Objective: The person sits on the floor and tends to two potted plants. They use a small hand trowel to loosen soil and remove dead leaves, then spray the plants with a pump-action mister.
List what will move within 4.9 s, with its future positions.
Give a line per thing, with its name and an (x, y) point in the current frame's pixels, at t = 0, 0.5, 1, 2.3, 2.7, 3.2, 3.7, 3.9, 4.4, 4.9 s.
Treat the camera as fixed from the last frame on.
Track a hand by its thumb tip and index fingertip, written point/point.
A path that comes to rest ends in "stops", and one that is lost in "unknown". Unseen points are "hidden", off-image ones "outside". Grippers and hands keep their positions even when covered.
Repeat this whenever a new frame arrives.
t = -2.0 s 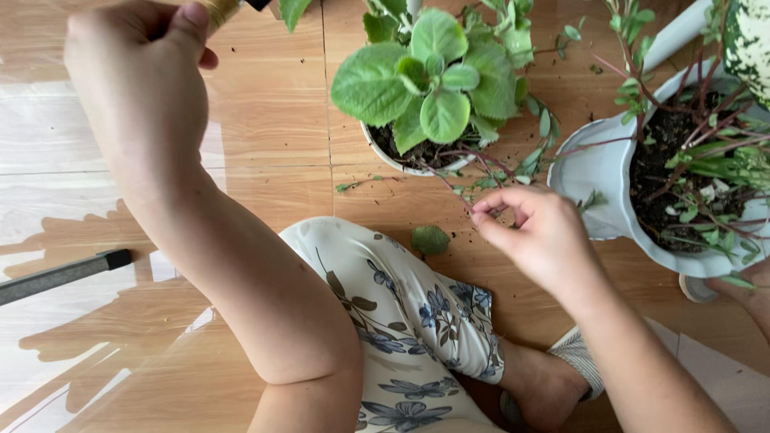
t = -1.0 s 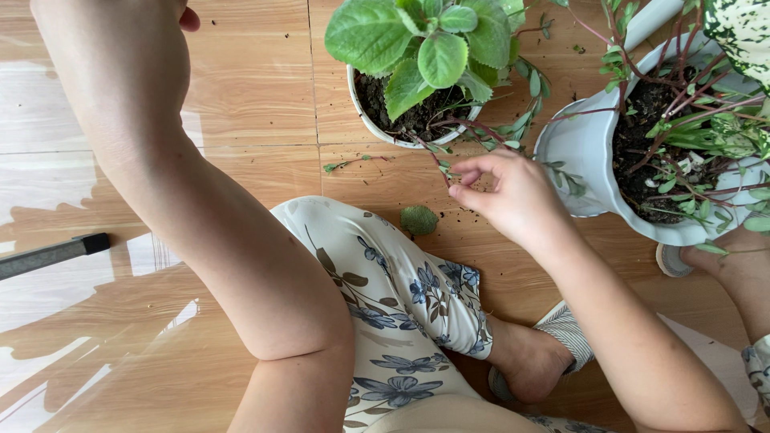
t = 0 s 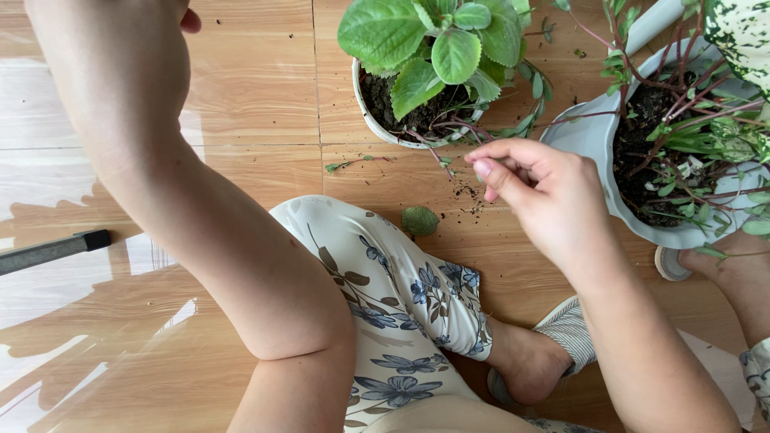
small wooden-handled trowel: hidden (289, 74) (358, 79) hidden (369, 82) (355, 71) (338, 59) (335, 67) (341, 113) (341, 110)
red-stemmed plant cuttings: (440, 154) (426, 124) (427, 145) (506, 178) (507, 178) (508, 177) (484, 143) (484, 143) (484, 143) (474, 146)
left hand: outside (255, 69)/(262, 46) (344, 59)/(350, 50) (329, 36)/(332, 25) (339, 56)/(348, 21) (351, 44)/(360, 18) (307, 46)/(325, 28) (310, 54)/(315, 36) (325, 111)/(313, 87) (323, 108)/(313, 81)
right hand: (479, 166)/(470, 156) (434, 118)/(432, 109) (433, 108)/(435, 99) (405, 121)/(406, 121) (405, 122)/(404, 124) (398, 121)/(406, 120) (509, 136)/(514, 123) (530, 150)/(540, 136) (510, 125)/(497, 116) (492, 169)/(488, 160)

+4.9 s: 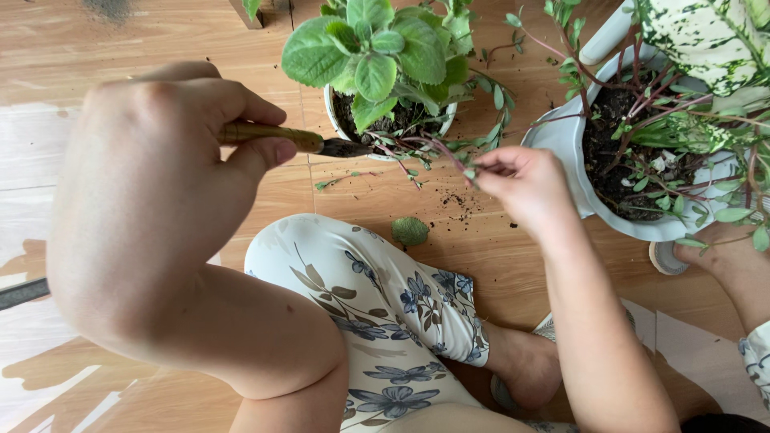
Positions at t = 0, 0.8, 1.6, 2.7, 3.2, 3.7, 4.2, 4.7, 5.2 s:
small wooden-handled trowel: (298, 141) (274, 122) hidden hidden hidden hidden hidden hidden hidden
red-stemmed plant cuttings: (452, 156) (443, 153) (387, 145) (377, 148) (376, 148) (387, 147) (384, 145) (379, 148) (380, 152)
left hand: (279, 140)/(268, 116) (257, 124)/(241, 92) (304, 79)/(320, 76) (308, 90)/(314, 96) (291, 89)/(296, 92) (304, 92)/(307, 93) (302, 87)/(315, 92) (287, 80)/(305, 77) (306, 65)/(298, 61)
right hand: (473, 178)/(469, 169) (500, 179)/(484, 159) (406, 125)/(397, 116) (386, 115)/(360, 94) (388, 118)/(368, 107) (391, 106)/(384, 102) (391, 108)/(372, 99) (380, 115)/(370, 108) (384, 141)/(393, 129)

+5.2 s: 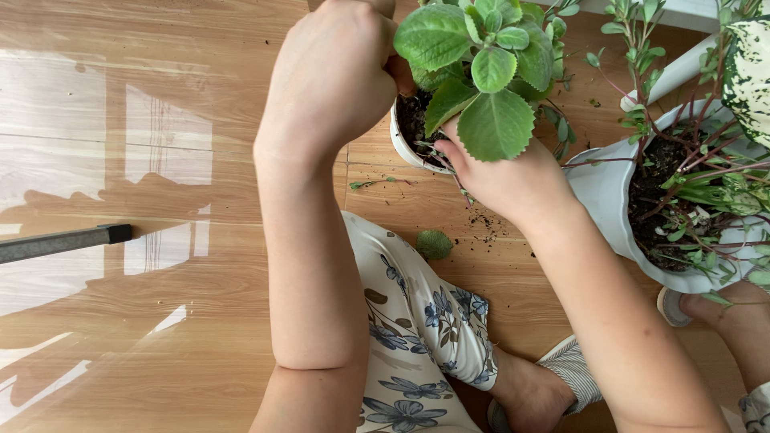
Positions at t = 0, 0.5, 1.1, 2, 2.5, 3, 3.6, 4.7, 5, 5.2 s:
small wooden-handled trowel: hidden (387, 110) (400, 96) (390, 158) (375, 155) (374, 138) (408, 112) (437, 97) hidden hidden
red-stemmed plant cuttings: (438, 156) (455, 173) (523, 189) (456, 167) (511, 180) (456, 164) (521, 187) (451, 157) stops
left hand: (393, 63)/(388, 58) (349, 99)/(360, 100) (366, 91)/(381, 78) (362, 162)/(365, 153) (331, 174)/(342, 135) (338, 151)/(345, 117) (374, 93)/(404, 89) (429, 78)/(429, 69) (436, 81)/(440, 68) (443, 78)/(442, 67)
right hand: (445, 147)/(455, 136) (476, 162)/(491, 150) (425, 161)/(429, 153) (467, 140)/(459, 141) (428, 152)/(422, 157) (459, 177)/(476, 163) (436, 167)/(449, 172) (479, 135)/(484, 154) (480, 140)/(479, 155) (484, 139)/(483, 158)

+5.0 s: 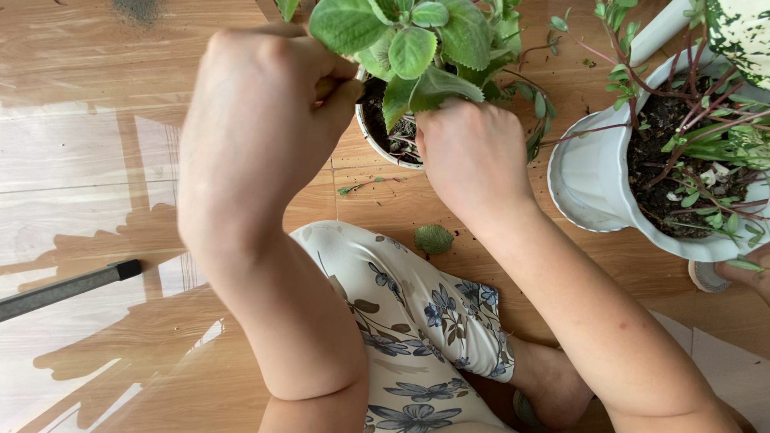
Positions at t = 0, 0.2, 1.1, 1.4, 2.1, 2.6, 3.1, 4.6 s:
small wooden-handled trowel: hidden hidden hidden (337, 95) hidden hidden hidden (280, 141)
red-stemmed plant cuttings: (405, 144) (406, 141) (405, 141) (404, 139) (405, 149) (401, 149) (406, 146) (426, 146)
left hand: (349, 77)/(347, 64) (356, 72)/(350, 62) (330, 74)/(342, 63) (300, 78)/(312, 77) (332, 91)/(338, 97) (341, 86)/(349, 84) (334, 95)/(341, 91) (255, 147)/(273, 127)
right hand: (434, 124)/(438, 140) (437, 123)/(441, 142) (427, 126)/(445, 145) (424, 119)/(447, 147) (434, 113)/(438, 132) (420, 110)/(429, 132) (415, 119)/(427, 133) (377, 116)/(384, 104)

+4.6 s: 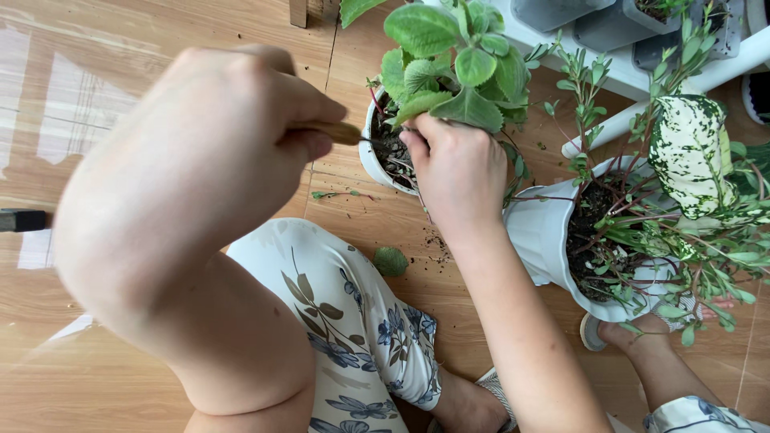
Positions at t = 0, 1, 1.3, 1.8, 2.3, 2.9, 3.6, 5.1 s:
small wooden-handled trowel: (343, 132) (362, 106) (368, 98) (403, 74) (470, 97) (470, 97) (512, 108) (490, 72)
red-stemmed plant cuttings: (407, 174) (395, 171) (387, 164) (403, 168) (403, 168) (367, 156) (424, 174) (451, 184)
left hand: (318, 130)/(339, 117) (347, 88)/(344, 95) (332, 81)/(342, 93) (361, 76)/(364, 55) (376, 75)/(380, 53) (370, 71)/(382, 45) (404, 78)/(417, 59) (363, 36)/(382, 22)
right hand: (403, 136)/(413, 128) (401, 116)/(406, 110) (404, 118)/(412, 116) (460, 166)/(472, 142) (531, 184)/(557, 161) (453, 145)/(456, 143) (402, 164)/(410, 143) (406, 143)/(417, 149)

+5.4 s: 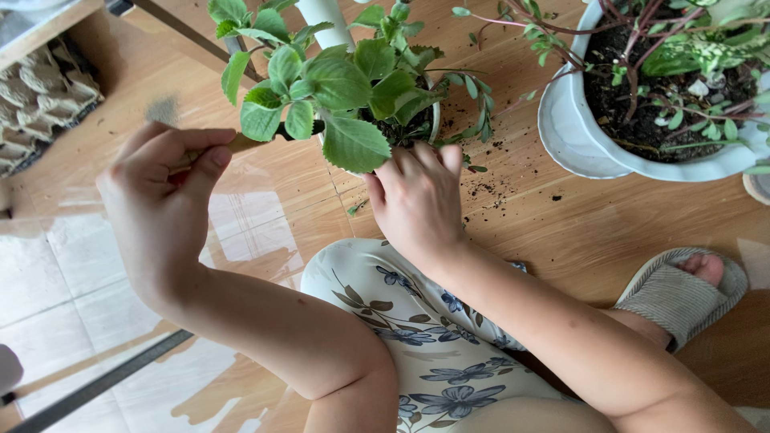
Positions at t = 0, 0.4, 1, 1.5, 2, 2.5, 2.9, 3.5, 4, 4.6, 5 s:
small wooden-handled trowel: (244, 142) (296, 178) (365, 260) (500, 238) (553, 284) (553, 284) (553, 284) (553, 284) hidden hidden hidden
pump sprayer with black top: hidden hidden hidden hidden hidden hidden outside (477, 325) (576, 282) (570, 262) (577, 327)
red-stemmed plant cuttings: (463, 159) (428, 159) (428, 159) (428, 159) (428, 159) (428, 159) (428, 159) hidden hidden hidden hidden
left hand: (225, 151)/(222, 130) (225, 144)/(227, 137) (329, 270)/(333, 248) (468, 227)/(461, 205) outside outside outside/(179, 408) (484, 379)/(424, 303) (609, 334)/(555, 282) unknown
right hand: (369, 174)/(378, 170) (504, 145)/(486, 101) (526, 205)/(532, 129) (489, 193)/(494, 137) outside/(332, 313) outside outside outside/(558, 348) (555, 331)/(560, 245) (555, 287)/(543, 240) (541, 257)/(535, 225)

